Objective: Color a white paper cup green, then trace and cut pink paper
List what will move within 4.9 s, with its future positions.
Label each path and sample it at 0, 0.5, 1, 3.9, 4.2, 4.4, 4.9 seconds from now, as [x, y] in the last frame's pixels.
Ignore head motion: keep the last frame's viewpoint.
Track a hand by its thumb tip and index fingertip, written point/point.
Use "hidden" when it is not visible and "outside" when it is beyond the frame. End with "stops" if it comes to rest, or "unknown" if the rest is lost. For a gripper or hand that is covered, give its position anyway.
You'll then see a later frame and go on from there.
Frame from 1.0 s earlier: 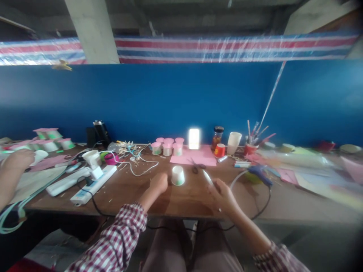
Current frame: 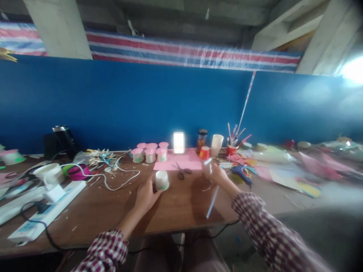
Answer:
large pink paper sheet: [315, 164] [315, 164] [315, 164] hidden [270, 159] [274, 159] [263, 153]
left hand: [160, 189]/[154, 173] [158, 187]/[152, 174] [159, 185]/[152, 175] [159, 181]/[150, 176] unknown

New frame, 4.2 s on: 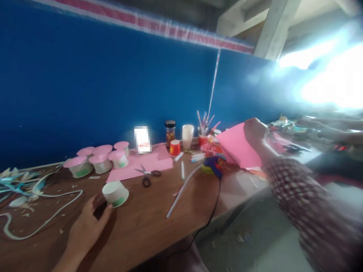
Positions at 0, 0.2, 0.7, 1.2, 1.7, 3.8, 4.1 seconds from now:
white paper cup with green coloring: [116, 194] [116, 194] [116, 194] [116, 194] hidden [70, 180] [64, 186]
large pink paper sheet: [238, 147] [242, 148] [233, 148] [161, 216] outside hidden hidden
right hand: [251, 122]/[250, 124] [256, 121]/[253, 122] [239, 127]/[235, 127] outside outside [67, 176]/[73, 170] [62, 184]/[68, 174]

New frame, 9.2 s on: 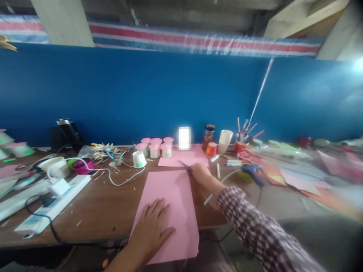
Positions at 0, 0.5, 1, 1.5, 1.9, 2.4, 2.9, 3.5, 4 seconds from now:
large pink paper sheet: [169, 214] [172, 212] [168, 214] [169, 214] [178, 196] [180, 201] stops
black-handled scissors: [188, 167] [191, 166] [199, 163] stops
red paper cup: [211, 150] [211, 150] [211, 150] [211, 150] [211, 150] [211, 150] [211, 150] [210, 147] [169, 169]
left hand: [172, 228]/[170, 205] [173, 208]/[171, 195] [165, 192]/[162, 182] [166, 192]/[163, 182] [173, 186]/[171, 177] [178, 187]/[177, 179] [172, 184]/[174, 180] [172, 192]/[174, 187] [171, 190]/[172, 186]
right hand: [190, 173]/[192, 169] [196, 169]/[197, 168] [190, 174]/[191, 172] [185, 175]/[185, 167] [193, 166]/[193, 157] [195, 169]/[195, 158] [201, 155]/[203, 149] [209, 145]/[214, 138] [169, 167]/[169, 157]

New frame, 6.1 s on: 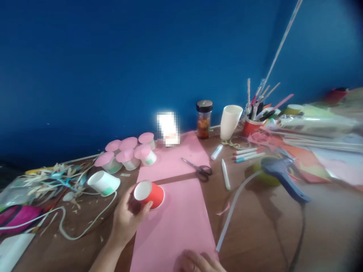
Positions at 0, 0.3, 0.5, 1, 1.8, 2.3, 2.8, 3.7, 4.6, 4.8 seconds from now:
white pen with green end: [226, 175] [226, 175] [226, 175] [226, 175] [226, 175] [226, 175] [219, 163] [174, 166] [172, 177] [171, 177]
red paper cup: [150, 195] [148, 197] [146, 199] [138, 206] [142, 204] [143, 202] [141, 204] [147, 198] [148, 195] [148, 195]
left hand: [150, 199]/[140, 183] [150, 201]/[142, 184] [149, 203]/[142, 184] [147, 207]/[141, 186] [148, 205]/[141, 184] [149, 204]/[139, 186] [148, 205]/[139, 186] [150, 202]/[140, 187] stops

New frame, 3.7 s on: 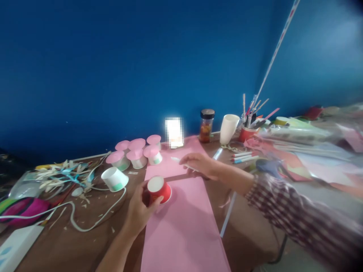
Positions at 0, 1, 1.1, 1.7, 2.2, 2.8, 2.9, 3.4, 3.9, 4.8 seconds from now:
white pen with green end: [183, 163] [179, 174] [179, 174] [179, 174] [180, 176] [183, 185] [184, 187] [186, 198] [180, 211] [175, 212]
right hand: [187, 163]/[180, 164] [175, 178]/[175, 177] [175, 178]/[175, 177] [175, 178]/[175, 178] [175, 181]/[175, 180] [179, 187]/[179, 185] [180, 189]/[180, 187] [180, 199]/[181, 197] [175, 213]/[175, 210] [169, 214]/[167, 211]

